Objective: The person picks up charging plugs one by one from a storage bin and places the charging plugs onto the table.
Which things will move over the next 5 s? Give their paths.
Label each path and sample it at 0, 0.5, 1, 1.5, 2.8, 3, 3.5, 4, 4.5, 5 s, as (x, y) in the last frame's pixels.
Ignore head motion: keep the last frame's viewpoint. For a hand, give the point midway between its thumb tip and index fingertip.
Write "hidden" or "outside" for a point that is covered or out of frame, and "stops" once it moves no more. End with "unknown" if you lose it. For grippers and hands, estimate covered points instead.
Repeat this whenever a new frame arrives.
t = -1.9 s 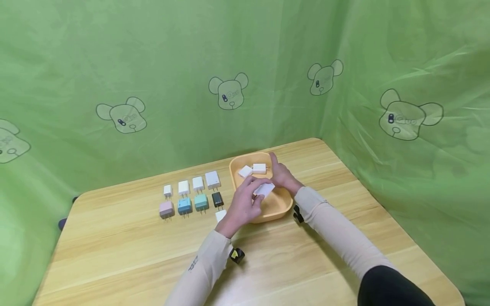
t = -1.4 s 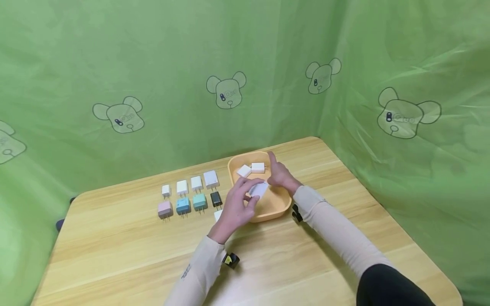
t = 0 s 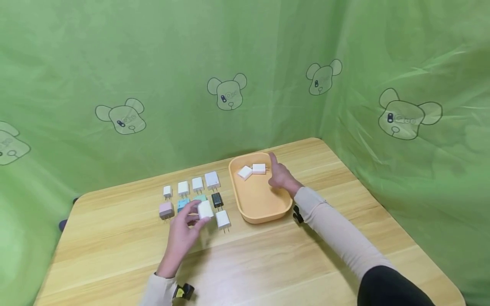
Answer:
white charging plug: (205, 210) (200, 221) (203, 228) stops
left hand: (218, 209) (212, 220) (216, 226) (216, 226) (214, 218) (223, 209) (247, 188) (255, 175) (256, 173) (259, 172)

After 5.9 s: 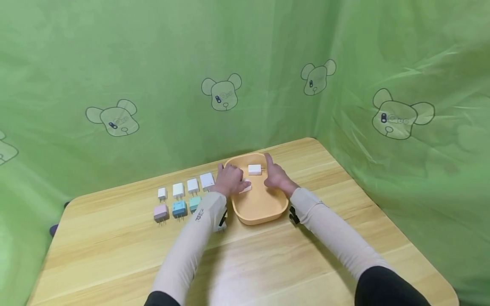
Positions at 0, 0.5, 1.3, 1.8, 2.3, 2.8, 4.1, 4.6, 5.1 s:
white charging plug: (246, 188) (247, 186) (252, 180) (255, 176) (231, 185) (193, 201) (177, 230) (177, 230) hidden
left hand: (257, 184) (262, 185) (266, 179) (268, 175) (246, 181) (209, 194) (191, 224) (192, 223) (199, 204)

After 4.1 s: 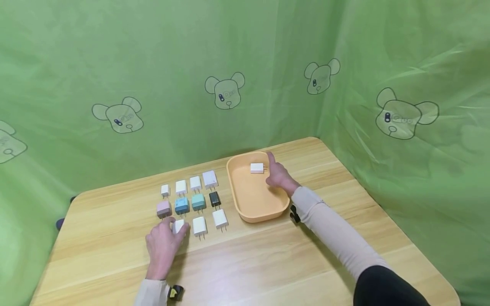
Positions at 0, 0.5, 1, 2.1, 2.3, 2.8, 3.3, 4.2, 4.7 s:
left hand: (194, 221) (194, 220) (201, 201) (264, 168) (266, 168) (272, 167) (273, 168) (270, 180) (268, 179)

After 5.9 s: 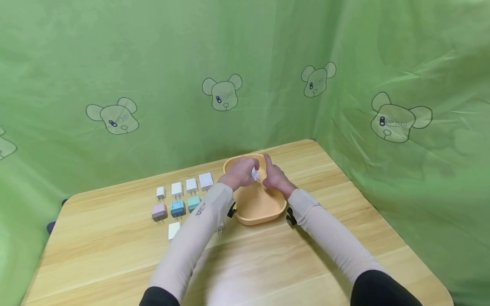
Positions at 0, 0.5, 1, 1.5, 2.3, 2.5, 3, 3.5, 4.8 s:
white charging plug: (255, 174) (250, 172) (242, 172) (224, 177) (178, 195) (164, 204) (152, 221) (154, 233) (157, 238)
left hand: (267, 175) (263, 173) (255, 174) (239, 179) (194, 196) (185, 204) (169, 223) (170, 232) (174, 238)

